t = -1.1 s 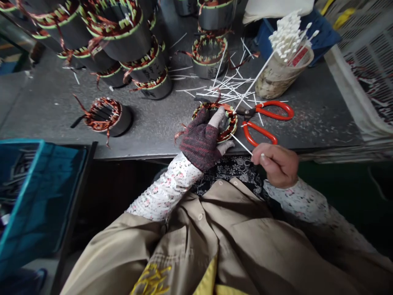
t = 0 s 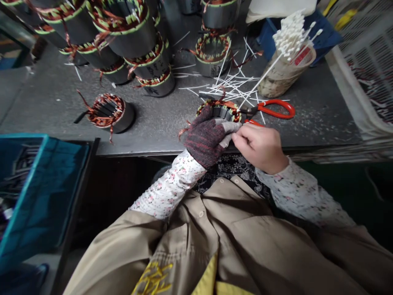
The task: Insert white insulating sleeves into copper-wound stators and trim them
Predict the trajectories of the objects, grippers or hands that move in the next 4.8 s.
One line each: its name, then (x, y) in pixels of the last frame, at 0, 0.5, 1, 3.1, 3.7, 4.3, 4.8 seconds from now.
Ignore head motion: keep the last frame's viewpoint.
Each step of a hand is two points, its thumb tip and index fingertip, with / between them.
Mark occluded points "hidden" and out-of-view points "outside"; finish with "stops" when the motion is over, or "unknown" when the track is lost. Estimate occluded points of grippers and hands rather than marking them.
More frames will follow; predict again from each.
copper-wound stator: (219, 120) (220, 122) (230, 122) (221, 119) (220, 119) (220, 118) (222, 116)
white insulating sleeve: (237, 131) (249, 138) (249, 96) hidden hidden hidden hidden
white insulating sleeve: hidden hidden hidden (245, 149) (238, 138) (236, 136) (241, 134)
left hand: (234, 134)/(240, 128) (234, 136)/(228, 136) (226, 140)/(232, 129) (233, 141)/(235, 112) (233, 134)/(235, 121) (233, 135)/(236, 131) (230, 134)/(237, 126)
right hand: (236, 137)/(244, 148) (268, 135)/(272, 157) (248, 135)/(241, 136) (268, 157)/(256, 166) (244, 134)/(237, 140) (236, 134)/(240, 142) (252, 131)/(246, 147)

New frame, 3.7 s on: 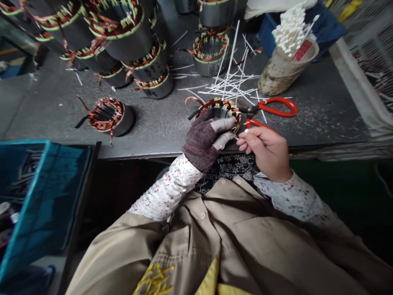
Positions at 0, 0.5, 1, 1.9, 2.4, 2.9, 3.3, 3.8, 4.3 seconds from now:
white insulating sleeve: (238, 138) (236, 136) (240, 134) (240, 130) (244, 119) (238, 118) (231, 114) (227, 103) (253, 125)
left hand: (232, 135)/(234, 121) (233, 136)/(235, 131) (230, 134)/(236, 126) (227, 135)/(225, 132) (218, 141)/(220, 135) (221, 140)/(222, 139) (222, 138)/(223, 139) (232, 141)/(230, 136) (232, 145)/(225, 131)
right hand: (244, 134)/(236, 140) (235, 134)/(240, 142) (250, 132)/(246, 148) (251, 131)/(242, 128) (254, 124)/(231, 134) (244, 118)/(237, 138) (239, 121)/(237, 142) (225, 100)/(223, 119) (276, 121)/(265, 102)

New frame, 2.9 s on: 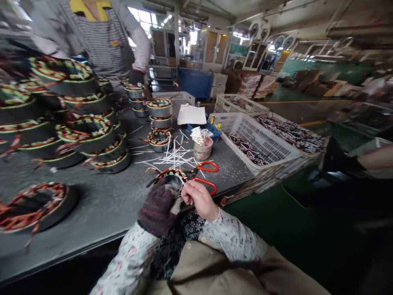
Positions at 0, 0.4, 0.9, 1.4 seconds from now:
white insulating sleeve: (182, 182) (177, 180) (173, 173) (198, 181)
left hand: (175, 200)/(176, 199) (175, 198)/(176, 199) (182, 199)/(181, 195) (186, 202)/(178, 191)
right hand: (182, 184)/(183, 196) (180, 185)/(185, 199) (169, 174)/(172, 184) (210, 176)/(200, 165)

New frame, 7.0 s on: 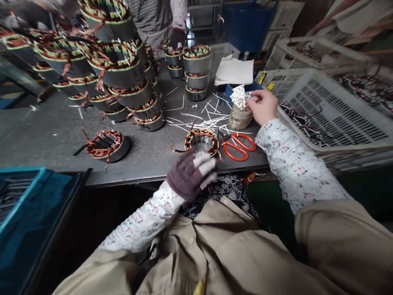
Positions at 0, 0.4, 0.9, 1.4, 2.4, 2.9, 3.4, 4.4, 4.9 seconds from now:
white insulating sleeve: hidden (237, 130) (218, 159) (216, 155) (224, 154) hidden hidden hidden hidden
white insulating sleeve: hidden hidden hidden hidden hidden hidden hidden (232, 162) (224, 158)
left hand: (211, 175)/(211, 164) (215, 158)/(212, 148) (215, 158)/(210, 135) (215, 152)/(216, 148) (210, 157)/(210, 154) (216, 161)/(224, 152) unknown

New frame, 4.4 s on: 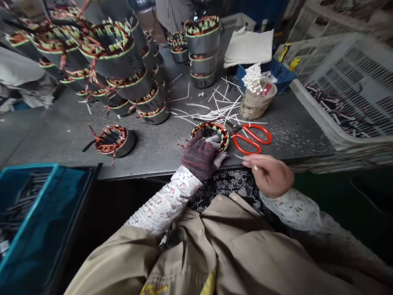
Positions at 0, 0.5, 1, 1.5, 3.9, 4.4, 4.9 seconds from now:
white insulating sleeve: (242, 158) (233, 153) (226, 147) (224, 149) (227, 134) hidden hidden
white insulating sleeve: hidden hidden hidden hidden hidden (274, 86) (245, 148)
left hand: (226, 153)/(220, 147) (228, 152)/(220, 128) (223, 147)/(225, 141) (224, 148)/(225, 142) (211, 151)/(215, 150) (207, 146)/(216, 148) (216, 157)/(211, 150)
right hand: (249, 164)/(244, 164) (244, 161)/(239, 165) (228, 147)/(229, 154) (227, 147)/(230, 154) (235, 143)/(230, 143) (270, 86)/(272, 88) (258, 161)/(245, 169)

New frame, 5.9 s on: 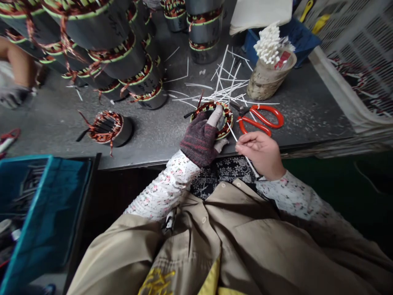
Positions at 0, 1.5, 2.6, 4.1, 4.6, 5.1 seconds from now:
red-handled scissors: (254, 116) (254, 116) (254, 116) (254, 116) (251, 124) (257, 132)
white insulating sleeve: (233, 134) (238, 145) (229, 134) hidden (213, 124) (213, 124)
left hand: (225, 139)/(223, 107) (224, 134)/(224, 111) (226, 134)/(231, 126) (231, 146)/(226, 129) (220, 152)/(211, 139) (217, 151)/(208, 138)
right hand: (235, 147)/(240, 143) (227, 136)/(233, 137) (229, 135)/(233, 144) unknown

